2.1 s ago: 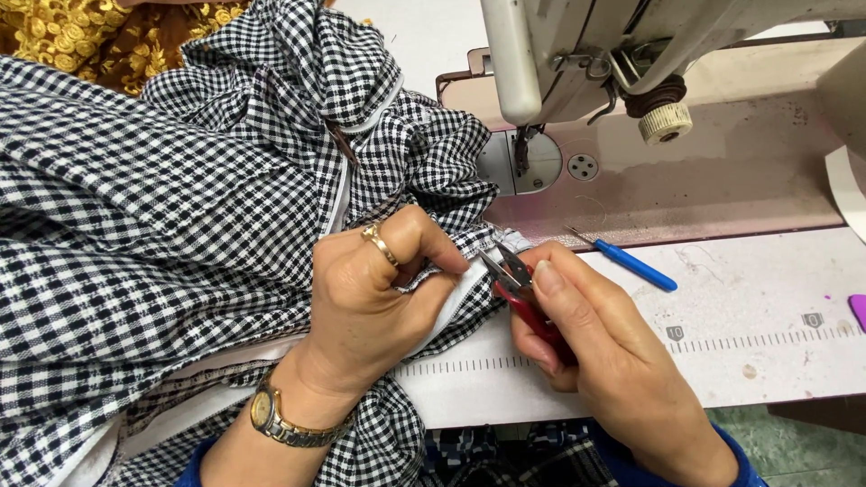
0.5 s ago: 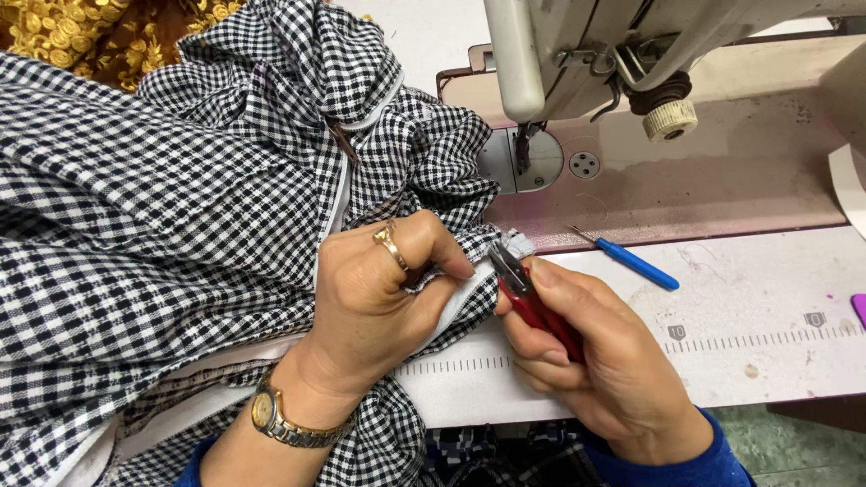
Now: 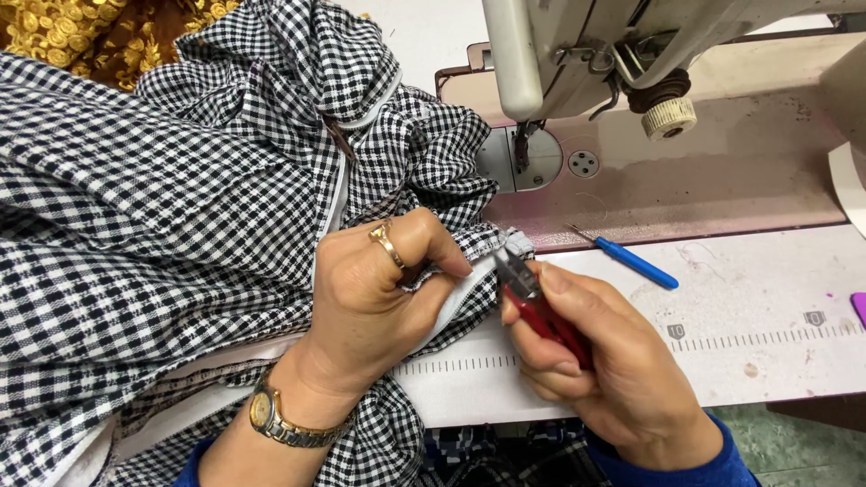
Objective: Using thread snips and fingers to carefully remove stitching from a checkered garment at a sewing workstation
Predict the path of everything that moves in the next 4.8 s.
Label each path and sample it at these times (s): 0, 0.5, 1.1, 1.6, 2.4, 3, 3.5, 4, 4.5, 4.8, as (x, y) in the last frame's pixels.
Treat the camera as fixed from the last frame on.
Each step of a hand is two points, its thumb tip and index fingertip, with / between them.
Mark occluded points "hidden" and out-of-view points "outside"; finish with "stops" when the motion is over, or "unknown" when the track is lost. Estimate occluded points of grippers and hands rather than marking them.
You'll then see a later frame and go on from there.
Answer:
red thread snips: (541, 310) (535, 305) (554, 287) (561, 265) (552, 240) (540, 284) (537, 286) (696, 224) (692, 240) (690, 250)
blue-handled seam ripper: (628, 258) (628, 258) (628, 258) (628, 258) (628, 258) (628, 258) (628, 258) (628, 258) (630, 265) (622, 230)
black-and-white checkered garment: (244, 229) (247, 228) (246, 227) (237, 236) stops
left hand: (455, 255)/(456, 271) (457, 252)/(459, 274) (455, 256)/(459, 270) (482, 252)/(464, 243) (463, 239)/(479, 243) (469, 242)/(482, 239) (468, 244)/(482, 239) (465, 242)/(478, 252) stops
right hand: (543, 277)/(505, 317) (537, 273)/(499, 317) (562, 259)/(528, 298) (505, 263)/(501, 223) (501, 237)/(491, 230) (553, 263)/(523, 298) (547, 266)/(518, 306) (658, 222)/(680, 207) (600, 266)/(617, 254) (630, 236)/(618, 222)

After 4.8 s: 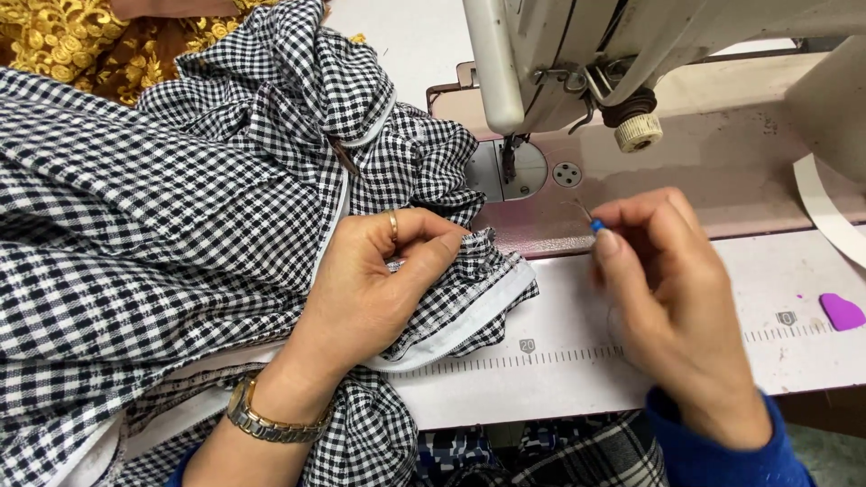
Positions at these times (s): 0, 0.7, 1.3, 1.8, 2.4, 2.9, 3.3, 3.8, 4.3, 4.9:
red thread snips: (661, 249) (655, 274) stops
blue-handled seam ripper: (601, 230) (547, 312) (550, 315) (547, 313) (543, 309) hidden hidden hidden hidden (523, 309)
left hand: (459, 239)/(474, 248) (457, 243)/(474, 248) (458, 243)/(473, 250) (456, 243)/(473, 252) (456, 244)/(473, 253) (469, 259)/(476, 254) (468, 264)/(472, 261) (469, 252)/(465, 256) (449, 242)/(453, 257) (440, 241)/(453, 257)
right hand: (608, 235)/(597, 223) (500, 274)/(487, 238) (501, 271)/(486, 241) (498, 269)/(486, 241) (496, 267)/(487, 241) (497, 260)/(486, 236) (496, 253)/(476, 234) (494, 261)/(473, 232) (519, 255)/(498, 234) (477, 270)/(465, 239)

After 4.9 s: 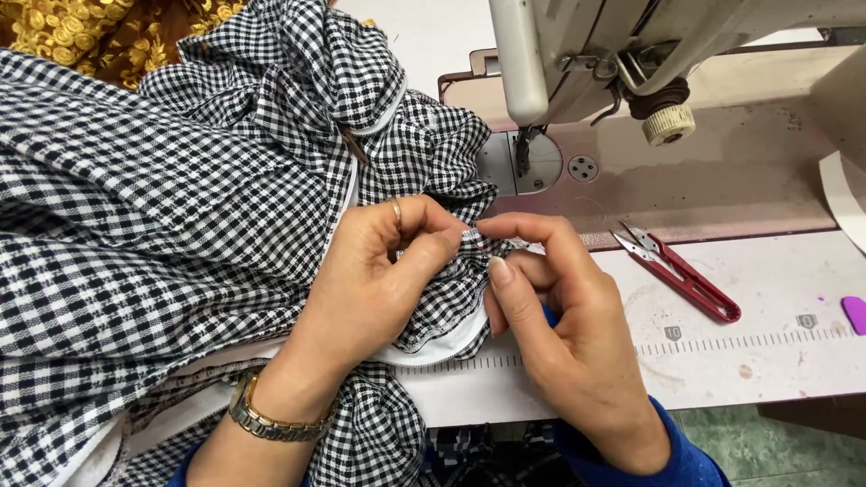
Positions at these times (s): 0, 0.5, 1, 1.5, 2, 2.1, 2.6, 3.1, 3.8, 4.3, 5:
blue-handled seam ripper: (547, 311) (547, 311) (546, 312) (547, 314) (547, 314) (547, 314) (544, 312) (545, 310) (549, 312) (548, 309) (564, 284)
left hand: (455, 235)/(468, 252) (456, 232)/(469, 255) (462, 233)/(468, 258) (464, 234)/(467, 260) (464, 236)/(465, 264) (463, 238)/(466, 263) (462, 235)/(467, 263) (465, 236)/(471, 260) (469, 236)/(475, 261) (476, 242)/(486, 264) (487, 253)/(501, 257)
right hand: (494, 267)/(481, 234) (494, 268)/(482, 234) (492, 265)/(480, 237) (495, 269)/(480, 239) (495, 269)/(480, 239) (494, 268)/(481, 240) (492, 269)/(480, 241) (492, 269)/(485, 241) (497, 267)/(490, 238) (495, 264)/(490, 233) (568, 221)/(540, 221)

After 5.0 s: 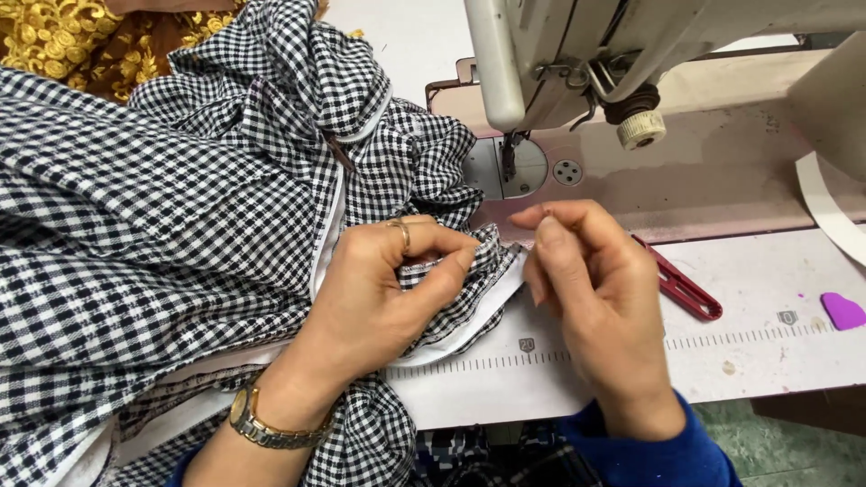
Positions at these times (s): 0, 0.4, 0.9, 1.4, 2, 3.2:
blue-handled seam ripper: (542, 286) (551, 272) (579, 269) (610, 255) (566, 264) (577, 258)
left hand: (467, 257)/(482, 260) (469, 255)/(486, 257) (476, 272)/(478, 260) (473, 262)/(478, 261) (473, 268)/(478, 262) (457, 253)/(469, 254)
right hand: (545, 225)/(519, 225) (481, 266)/(484, 239) (523, 254)/(536, 264) (564, 226)/(567, 243) (514, 252)/(528, 258) (533, 242)/(521, 225)

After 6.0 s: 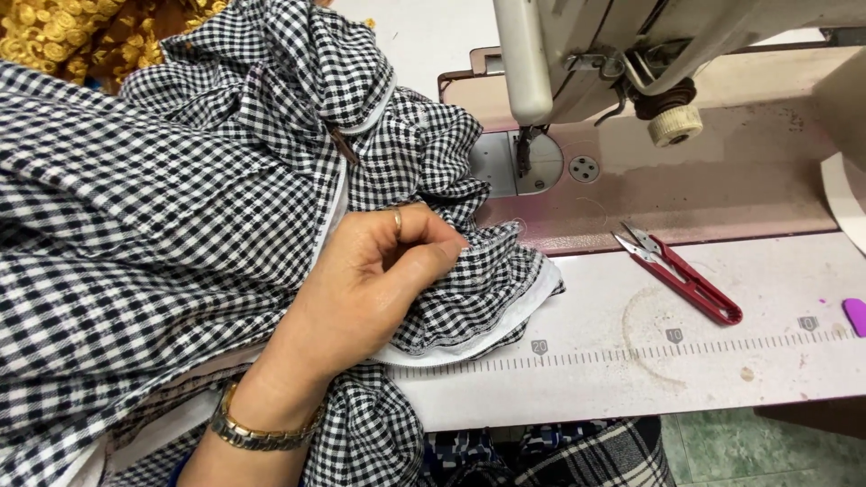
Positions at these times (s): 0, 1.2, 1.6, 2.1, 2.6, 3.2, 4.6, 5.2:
blue-handled seam ripper: hidden (548, 326) (547, 324) (547, 325) (549, 327) (549, 326) (574, 321) (566, 319)
left hand: (452, 247)/(467, 265) (461, 246)/(463, 269) (460, 247)/(463, 269) (459, 249)/(463, 273) (460, 248)/(464, 273) (458, 251)/(466, 272) (470, 246)/(490, 252) (470, 248)/(486, 253)
right hand: (549, 462)/(560, 447) (497, 288)/(484, 247) (496, 289)/(481, 250) (495, 287)/(482, 252) (496, 289)/(483, 254) (494, 288)/(486, 253) (522, 274)/(503, 236) (513, 277)/(497, 239)

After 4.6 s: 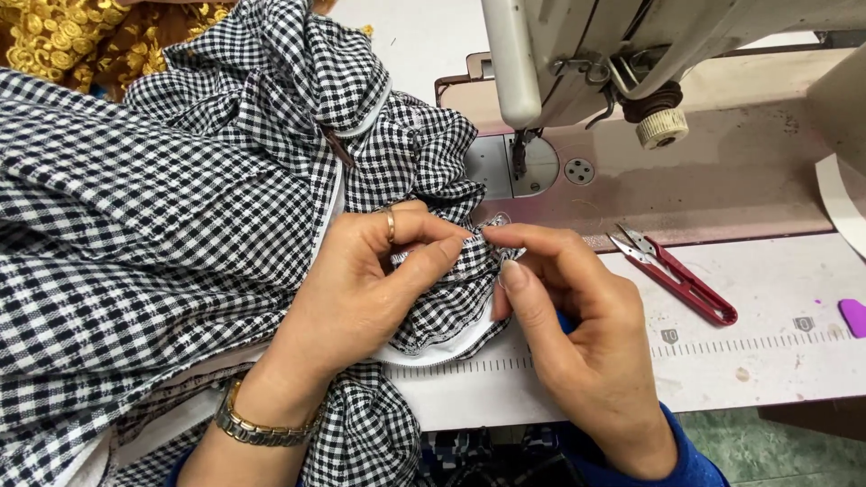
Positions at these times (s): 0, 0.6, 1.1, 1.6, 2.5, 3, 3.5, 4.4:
blue-handled seam ripper: (560, 318) (553, 316) (547, 315) (557, 297) (578, 262) (607, 218) (568, 256) hidden
left hand: (460, 245)/(479, 251) (460, 247)/(476, 252) (460, 246)/(475, 252) (475, 262)/(477, 258) (458, 259)/(468, 263) (453, 249)/(463, 264) (451, 249)/(473, 255) (461, 251)/(475, 248)
right hand: (510, 272)/(491, 235) (501, 275)/(486, 238) (498, 270)/(486, 240) (515, 253)/(492, 243) (501, 248)/(516, 252) (583, 229)/(583, 216) (507, 258)/(487, 223) (532, 266)/(496, 230)

